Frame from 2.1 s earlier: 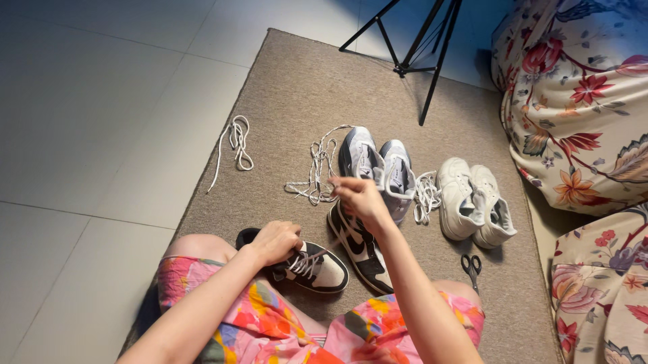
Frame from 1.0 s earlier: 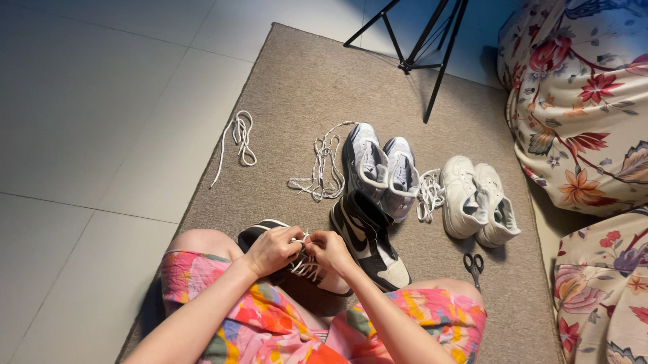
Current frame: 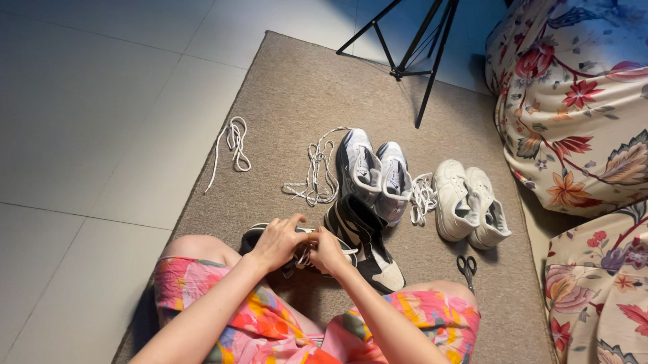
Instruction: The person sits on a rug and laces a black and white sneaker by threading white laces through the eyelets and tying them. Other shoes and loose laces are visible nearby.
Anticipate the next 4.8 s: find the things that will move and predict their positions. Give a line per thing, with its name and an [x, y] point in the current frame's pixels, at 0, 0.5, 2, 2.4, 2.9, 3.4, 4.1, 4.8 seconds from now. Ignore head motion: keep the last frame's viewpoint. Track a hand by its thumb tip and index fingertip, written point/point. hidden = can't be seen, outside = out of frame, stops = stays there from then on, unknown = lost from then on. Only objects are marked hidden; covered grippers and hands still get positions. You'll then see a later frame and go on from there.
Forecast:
black and white sneaker: [296, 255] [298, 251] [276, 208] [289, 219] [289, 243] stops
white sneaker lace: [303, 257] [303, 257] [287, 211] [284, 207] [294, 233] [291, 229] [297, 234] [297, 235]
left hand: [298, 243]/[310, 236] [294, 232]/[302, 218] [262, 201]/[272, 189] [273, 212]/[271, 202] [282, 238]/[280, 229] [286, 254]/[283, 243] [304, 306]/[319, 303] [285, 237]/[287, 237]
right hand: [310, 249]/[305, 240] [309, 251]/[299, 246] [301, 270]/[299, 261] [268, 292]/[266, 282] [318, 250]/[314, 250] [300, 237]/[305, 235] [307, 268]/[303, 241] [307, 246]/[307, 241]

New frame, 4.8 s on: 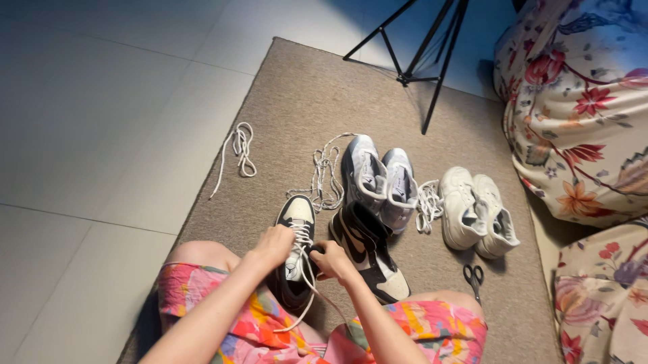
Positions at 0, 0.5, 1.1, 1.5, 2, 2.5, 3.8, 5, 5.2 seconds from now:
black and white sneaker: [296, 251] [291, 253] [294, 255] [297, 257] [308, 259] [308, 264] [301, 243] [284, 211] [283, 210]
white sneaker lace: [300, 241] [294, 238] [295, 246] [299, 247] [310, 252] [312, 243] [306, 227] [290, 215] [288, 214]
left hand: [287, 243]/[290, 242] [287, 259]/[288, 253] [290, 272]/[291, 268] [290, 279]/[293, 274] [301, 287]/[303, 281] [297, 205]/[302, 204] [293, 258]/[289, 237] [262, 200]/[264, 212] [274, 193]/[273, 212]
right hand: [309, 252]/[310, 247] [310, 261]/[295, 247] [308, 269]/[310, 265] [308, 276]/[309, 272] [315, 280]/[313, 274] [338, 213]/[334, 212] [346, 203]/[340, 205] [292, 275]/[286, 276] [280, 282]/[274, 282]

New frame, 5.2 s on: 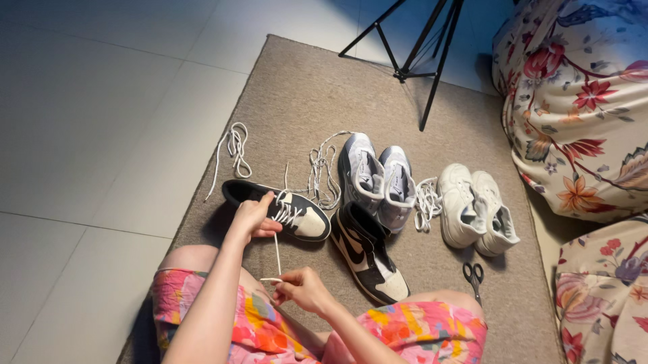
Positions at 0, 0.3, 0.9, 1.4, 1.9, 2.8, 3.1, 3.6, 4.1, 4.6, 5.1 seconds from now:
black and white sneaker: [279, 210] [274, 211] [272, 214] [266, 215] [264, 220] [265, 221] [273, 244] [282, 247] stops
white sneaker lace: [285, 214] [279, 216] [279, 249] [285, 247] [284, 245] [285, 245] [281, 254] [284, 249] [286, 249] [287, 248] [280, 250]
left hand: [270, 193]/[270, 213] [267, 196]/[267, 199] [260, 224]/[266, 222] [263, 230]/[268, 228] [264, 232]/[270, 230] [261, 229]/[265, 229] [260, 234]/[270, 235] [275, 227]/[279, 230] [275, 227]/[276, 223] [275, 237]/[273, 230] [229, 225]/[230, 207]
right hand: [277, 284]/[271, 284] [282, 291]/[275, 291] [278, 233]/[272, 217] [284, 229]/[285, 227] [280, 228]/[282, 223] [283, 228]/[276, 223] [281, 236]/[275, 230] [289, 230]/[294, 225] [290, 230]/[288, 222] [280, 223]/[285, 210] [286, 226]/[289, 218]

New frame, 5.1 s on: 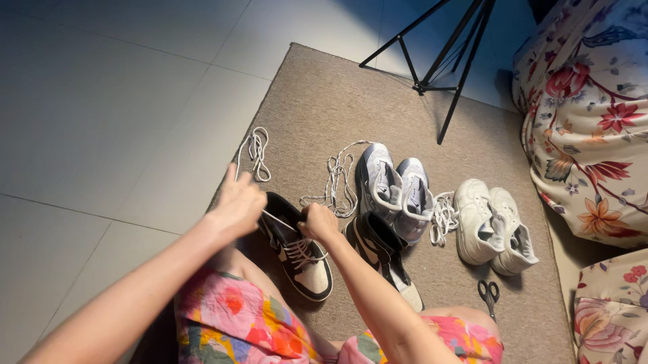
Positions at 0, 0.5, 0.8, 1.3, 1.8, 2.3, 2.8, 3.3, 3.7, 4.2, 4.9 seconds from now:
black and white sneaker: [297, 250] [291, 251] [290, 250] [293, 249] [300, 250] [294, 240] [301, 206] [304, 231] [304, 237] [313, 245] [314, 249]
white sneaker lace: [298, 249] [287, 250] [290, 250] [297, 251] [324, 251] [318, 235] [326, 186] [326, 206] [323, 213] [324, 228] [328, 234]
left hand: [250, 221]/[252, 204] [198, 191]/[200, 180] [197, 182]/[200, 184] [265, 236]/[277, 228] [281, 251]/[284, 239] [282, 241]/[284, 234] [294, 205]/[295, 208] [300, 230]/[305, 230] [299, 236]/[304, 237] [318, 258]/[324, 251] [316, 251]/[317, 246]
right hand: [302, 226]/[304, 219] [293, 229]/[299, 220] [289, 237]/[296, 224] [311, 246]/[315, 243] [310, 192]/[310, 205] [343, 191]/[337, 200] [318, 218]/[320, 214] [314, 220]/[317, 220] [313, 228]/[316, 226] [324, 240]/[326, 241] [328, 255]/[327, 252]

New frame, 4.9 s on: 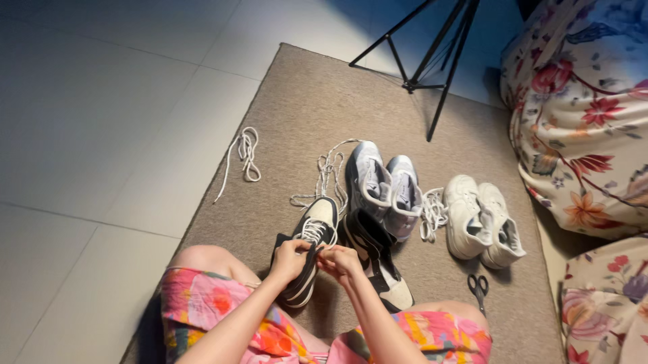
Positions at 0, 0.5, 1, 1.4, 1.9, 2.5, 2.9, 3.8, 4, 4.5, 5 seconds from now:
black and white sneaker: [307, 249] [313, 248] [312, 250] [305, 256] [307, 253] [303, 248] [311, 221] [320, 224] [317, 220] [305, 212] [296, 219]
white sneaker lace: [315, 232] [322, 238] [320, 244] [313, 253] [314, 258] [313, 238] [313, 238] [324, 222] [321, 222] [306, 215] [299, 222]
left hand: [309, 250]/[309, 246] [316, 255]/[315, 257] [309, 282]/[305, 283] [278, 335]/[271, 336] [294, 281]/[280, 266] [293, 257]/[288, 256] [290, 250]/[290, 230] [308, 248]/[315, 246] [301, 242]/[311, 244] [300, 231]/[305, 230] [294, 254]/[291, 250]
right hand: [321, 254]/[320, 251] [334, 246]/[327, 257] [322, 257]/[319, 268] [315, 266]/[330, 254] [305, 277]/[318, 262] [316, 265]/[328, 240] [322, 258]/[319, 237] [319, 258]/[328, 241] [318, 259]/[329, 240] [311, 251]/[324, 232] [310, 261]/[315, 245]

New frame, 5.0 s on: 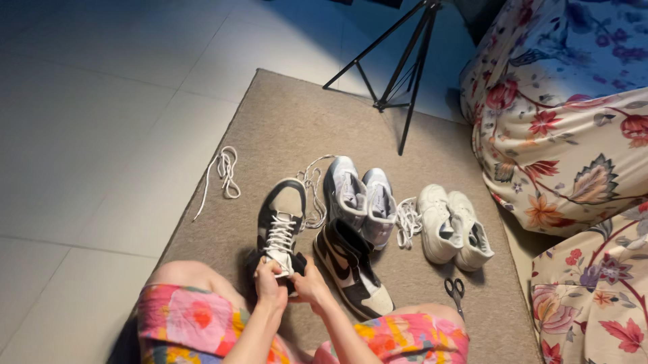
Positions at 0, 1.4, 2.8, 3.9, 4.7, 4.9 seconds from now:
black and white sneaker: [280, 234] [284, 262] [269, 258] [264, 168] stops
white sneaker lace: [280, 234] [286, 264] [267, 259] [263, 169] stops
loose white shoelace: [226, 172] [226, 172] [226, 172] [228, 163] [255, 234] [301, 280]
left hand: [279, 268]/[276, 264] [286, 207]/[286, 235] [259, 232]/[266, 217] [240, 199]/[243, 193] [304, 257]/[304, 249] [316, 258]/[315, 249]
right hand: [295, 274]/[300, 258] [324, 287]/[320, 284] [290, 293]/[295, 294] [307, 294]/[309, 294] [298, 268]/[300, 254] [326, 267]/[325, 281]

